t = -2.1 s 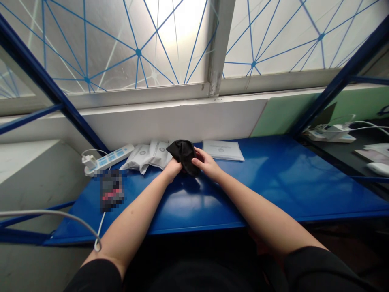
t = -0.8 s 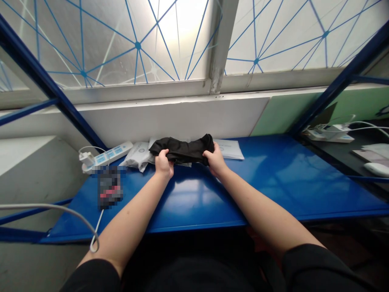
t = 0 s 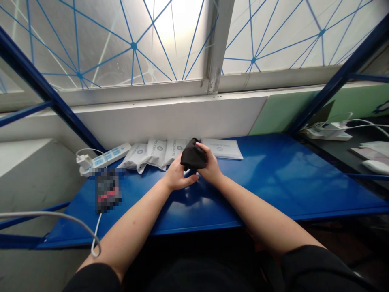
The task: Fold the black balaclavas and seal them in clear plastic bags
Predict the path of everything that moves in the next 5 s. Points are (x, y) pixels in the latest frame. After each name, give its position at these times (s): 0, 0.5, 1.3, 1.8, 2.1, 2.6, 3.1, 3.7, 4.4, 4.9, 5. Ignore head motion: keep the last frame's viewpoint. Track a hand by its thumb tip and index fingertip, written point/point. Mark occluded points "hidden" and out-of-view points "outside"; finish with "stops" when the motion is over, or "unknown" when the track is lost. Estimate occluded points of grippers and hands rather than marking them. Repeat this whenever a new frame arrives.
black balaclava with white logo: (193, 156) (202, 146) (191, 181) (190, 204) stops
frosted plastic zip bag: (136, 156) (136, 156) (136, 156) (136, 156) (140, 153) (140, 132) (204, 158) (201, 158) (190, 151) (182, 148) (182, 149)
balaclava packed in frosted bag: (157, 152) (157, 152) (157, 152) (157, 152) (157, 152) (157, 152) (156, 152) (141, 155) stops
balaclava packed in frosted bag: (175, 150) (175, 150) (175, 150) (175, 150) (175, 150) (175, 150) (183, 151) (168, 151) (159, 152) stops
left hand: (198, 175)/(197, 159) (174, 158)/(180, 147) (161, 168)/(163, 167) (143, 163)/(138, 158) (142, 155)/(127, 158) (138, 140)/(124, 140) (183, 158)/(182, 149) (167, 157)/(162, 150) (178, 156)/(176, 145) (184, 158)/(183, 159) (185, 158)/(185, 159)
right hand: (192, 164)/(196, 145) (216, 140)/(215, 132) (216, 166)/(217, 168) (211, 161)/(214, 161) (189, 184)/(183, 172) (188, 172)/(185, 166) (200, 153)/(198, 153) (200, 154)/(198, 154) (191, 147)/(193, 141) (185, 161)/(185, 152) (185, 162)/(183, 156)

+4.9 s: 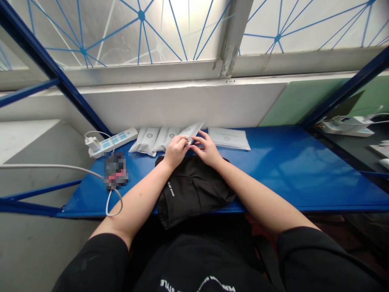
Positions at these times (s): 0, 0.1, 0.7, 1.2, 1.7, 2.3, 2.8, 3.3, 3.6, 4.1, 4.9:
black balaclava with white logo: hidden hidden hidden (188, 135) (197, 144) (199, 145) (200, 146) (197, 143) (201, 136) (211, 135) (190, 175)
frosted plastic zip bag: (191, 134) (191, 135) (192, 136) (189, 139) (189, 139) (196, 140) (195, 139) (184, 140) (187, 140) (179, 141) (181, 130)
left hand: (190, 145)/(189, 146) (191, 146)/(191, 146) (188, 144)/(190, 147) (169, 133)/(169, 134) (190, 147)/(192, 146) (195, 149)/(193, 136) (191, 147)/(186, 132) (170, 133)/(176, 137) (171, 132)/(176, 137) (167, 132)/(171, 136) (164, 129)/(164, 126)
right hand: (191, 149)/(191, 139) (191, 149)/(189, 143) (197, 143)/(192, 143) (208, 137)/(205, 137) (195, 149)/(195, 144) (200, 147)/(195, 136) (203, 147)/(195, 136) (198, 150)/(194, 140) (206, 145)/(202, 138) (215, 138)/(207, 137) (214, 126)/(207, 132)

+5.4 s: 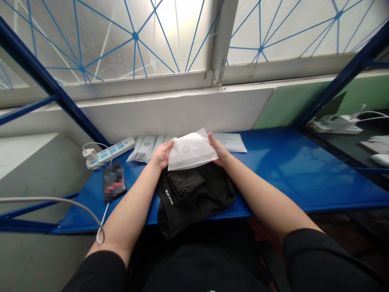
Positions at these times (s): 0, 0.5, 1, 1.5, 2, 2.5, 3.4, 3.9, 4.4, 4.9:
black balaclava with white logo: (187, 183) (187, 183) (187, 183) (187, 183) (187, 183) (187, 183) (192, 174) (198, 177) (228, 152) (197, 167)
frosted plastic zip bag: (191, 150) (190, 151) (185, 148) (188, 149) (205, 137) (224, 142) stops
left hand: (175, 141)/(177, 142) (174, 141)/(171, 142) (171, 139)/(170, 141) (175, 141)/(173, 143) (170, 140)/(168, 141) (172, 143)/(171, 143) (174, 146)/(175, 146) (190, 165)/(187, 165) (174, 149)/(173, 149) (163, 163)/(164, 161)
right hand: (206, 133)/(196, 143) (201, 141)/(202, 142) (196, 150)/(199, 150) (200, 142)/(203, 145) (220, 133)/(223, 136) (213, 143)/(217, 136) (201, 163)/(199, 159) (190, 193)/(190, 176) (244, 140)/(244, 139) (226, 152)/(224, 145)

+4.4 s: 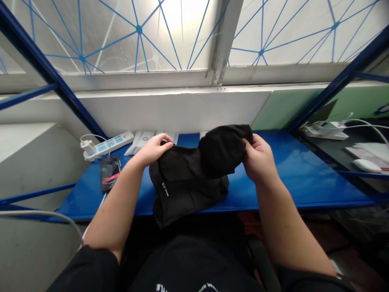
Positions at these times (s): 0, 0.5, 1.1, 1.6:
black balaclava with white logo: (224, 149) (193, 163) (189, 179) (188, 184)
left hand: (172, 144)/(172, 145) (161, 157)/(162, 155) (168, 174)/(169, 164) (145, 143)/(137, 138)
right hand: (239, 138)/(240, 138) (222, 150)/(220, 143) (221, 177)/(224, 175) (183, 167)/(184, 162)

